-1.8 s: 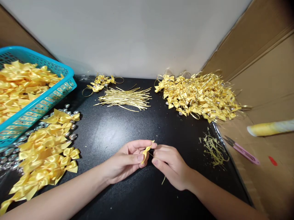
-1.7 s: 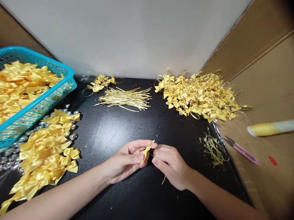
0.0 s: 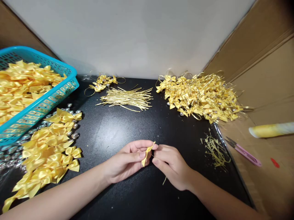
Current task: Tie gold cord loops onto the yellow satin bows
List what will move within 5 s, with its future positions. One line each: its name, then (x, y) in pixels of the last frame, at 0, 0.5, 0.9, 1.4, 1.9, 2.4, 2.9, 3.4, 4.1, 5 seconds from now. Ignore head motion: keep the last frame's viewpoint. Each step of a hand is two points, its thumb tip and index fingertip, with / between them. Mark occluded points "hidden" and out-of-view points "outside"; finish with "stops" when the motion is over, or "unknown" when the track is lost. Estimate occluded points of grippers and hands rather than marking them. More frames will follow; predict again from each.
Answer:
yellow satin bow: (147, 153) (146, 153) (147, 154) (148, 156) (149, 154) (152, 156) (146, 158) (150, 154) (150, 151) (136, 144)
thin gold cord: (164, 180) (164, 180) (164, 180) (164, 180) (164, 181) (165, 184) (163, 172) (186, 147) (174, 145) (173, 151)
left hand: (147, 155)/(153, 146) (146, 156)/(154, 145) (146, 157)/(154, 146) (148, 158)/(155, 149) (150, 156)/(153, 146) (154, 157)/(157, 145) (155, 157)/(160, 145) (156, 155)/(163, 143) (156, 154)/(161, 140) (173, 170)/(180, 165)
right hand: (153, 159)/(157, 171) (153, 159)/(160, 172) (153, 160)/(154, 171) (152, 159)/(150, 169) (154, 156)/(150, 165) (157, 151)/(153, 157) (156, 149)/(151, 149) (230, 139)/(228, 145) (182, 146)/(183, 149) (175, 144)/(174, 147)

